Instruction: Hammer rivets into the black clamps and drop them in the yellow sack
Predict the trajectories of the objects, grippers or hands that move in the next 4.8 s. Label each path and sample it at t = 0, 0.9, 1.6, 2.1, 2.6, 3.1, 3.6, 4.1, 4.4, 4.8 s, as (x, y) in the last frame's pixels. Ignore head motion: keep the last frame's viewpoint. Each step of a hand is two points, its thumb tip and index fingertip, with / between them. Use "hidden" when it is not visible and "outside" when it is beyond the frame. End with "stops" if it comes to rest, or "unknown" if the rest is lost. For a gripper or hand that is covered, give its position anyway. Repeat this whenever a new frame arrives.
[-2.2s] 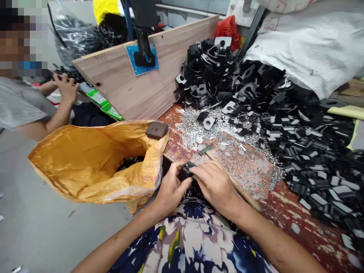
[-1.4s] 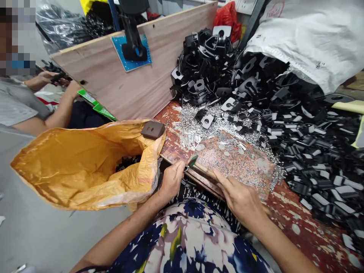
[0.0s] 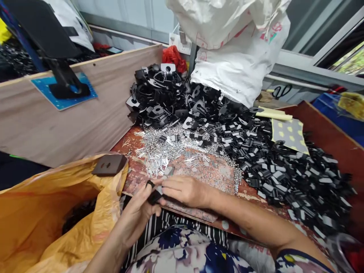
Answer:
black plastic clamp: (156, 193) (174, 193) (193, 192) (195, 191) (194, 191) (206, 182) (204, 191) (191, 186) (186, 189) (183, 192)
left hand: (152, 186)/(157, 181) (169, 196)/(171, 196) (193, 191)/(193, 195) (192, 194)/(191, 198) (190, 199)/(186, 201) (206, 190)/(199, 198) (201, 196)/(194, 201) (187, 190)/(181, 196) (179, 187)/(179, 189) (181, 189)/(180, 190)
right hand: (170, 192)/(163, 198) (212, 135)/(208, 133) (196, 184)/(188, 183) (195, 192)/(187, 189) (219, 159)/(220, 161) (208, 186)/(208, 188) (221, 166)/(218, 169) (216, 180)/(208, 179) (202, 193)/(191, 194) (190, 197)/(174, 191)

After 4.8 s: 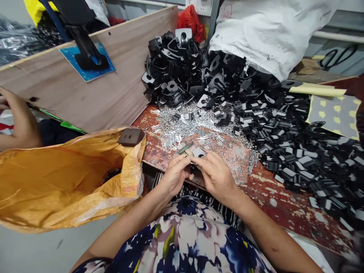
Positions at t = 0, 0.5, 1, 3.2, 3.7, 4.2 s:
wooden-handled hammer: (205, 166) (205, 166) (205, 166) (205, 160) stops
left hand: (193, 158)/(192, 161) (191, 155)/(193, 156) (191, 158)/(187, 164) (116, 204)/(121, 201) unknown
right hand: (201, 167)/(187, 159) (199, 160)/(197, 163) (193, 166)/(189, 170) (210, 164)/(207, 156) stops

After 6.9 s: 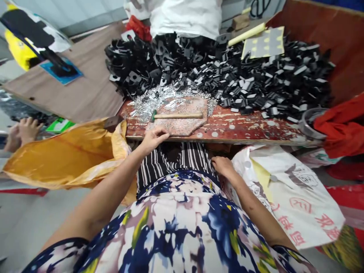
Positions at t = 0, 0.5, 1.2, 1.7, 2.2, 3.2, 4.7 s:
black plastic clamp: hidden hidden hidden (159, 65) (141, 116) (142, 113) (125, 120)
left hand: (170, 135)/(167, 136) (163, 132)/(162, 132) (140, 107)/(143, 114) (136, 111)/(139, 113) (137, 117)/(141, 127) (139, 113)/(143, 119) (124, 122)/(129, 126)
right hand: (213, 163)/(213, 163) (215, 164)/(213, 165) (178, 136)/(168, 140) (159, 74)/(156, 75) (149, 89)/(148, 92) (153, 109)/(144, 109) (141, 111)/(141, 114)

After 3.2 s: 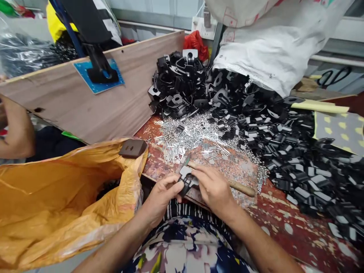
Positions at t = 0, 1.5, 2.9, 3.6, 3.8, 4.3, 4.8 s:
black plastic clamp: (187, 178) (157, 176) (184, 176) (177, 174) (178, 174) (176, 175) (171, 183)
left hand: (185, 183)/(185, 190) (157, 184)/(159, 185) (173, 172)/(179, 179) (172, 174)/(176, 178) (171, 171)/(175, 175) (173, 174)/(173, 181) (172, 197)/(164, 184)
right hand: (201, 177)/(190, 173) (174, 152)/(173, 155) (208, 168)/(207, 169) (191, 176)/(189, 177) (188, 178)/(181, 170) (175, 185)/(173, 189) (176, 193)/(171, 198)

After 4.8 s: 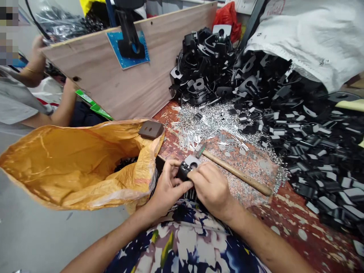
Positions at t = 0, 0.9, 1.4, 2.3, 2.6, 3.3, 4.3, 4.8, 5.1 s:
wooden-handled hammer: (233, 171) (221, 181) (222, 171) (229, 176) stops
black plastic clamp: (188, 167) (183, 169) (160, 169) hidden hidden hidden hidden hidden hidden
black plastic clamp: hidden hidden hidden hidden hidden (205, 146) (227, 162) (225, 164) (221, 168)
left hand: (189, 179)/(182, 166) (182, 163)/(180, 175) (165, 161)/(168, 156) (206, 166)/(211, 163) (211, 176)/(212, 182) (208, 158)/(204, 159) (231, 164)/(228, 167) (231, 167)/(228, 170) (223, 170)/(220, 173)
right hand: (194, 176)/(188, 181) (231, 190)/(222, 172) (226, 178)/(220, 170) (243, 113)/(240, 114) (239, 106)/(237, 111) (264, 123)/(254, 121) (233, 160)/(225, 157) (232, 165)/(223, 161) (232, 177)/(224, 164)

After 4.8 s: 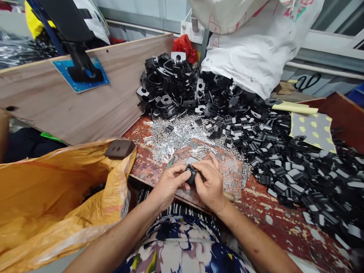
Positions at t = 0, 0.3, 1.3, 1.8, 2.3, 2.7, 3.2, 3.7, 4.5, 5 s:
wooden-handled hammer: (200, 180) (200, 180) (200, 180) (200, 180) (200, 180) (200, 180) (200, 180) (200, 180) (193, 186) (192, 187)
black plastic clamp: (191, 171) (189, 175) (183, 175) (170, 171) (168, 170) (165, 173) (160, 208) (158, 212) (156, 184) (155, 185)
left hand: (194, 173)/(194, 176) (190, 177)/(189, 180) (183, 180)/(177, 188) (163, 170)/(164, 175) (165, 168)/(168, 174) (164, 175)/(159, 183) (153, 201)/(159, 205) (158, 216)/(157, 204) (154, 179)/(154, 191) (153, 177)/(154, 188)
right hand: (198, 171)/(189, 168) (200, 183)/(191, 171) (198, 158)/(193, 159) (193, 152)/(190, 155) (173, 174)/(168, 176) (158, 187)/(159, 192) (165, 211)/(159, 195) (169, 221)/(160, 209) (206, 194)/(193, 180) (198, 193)/(188, 181)

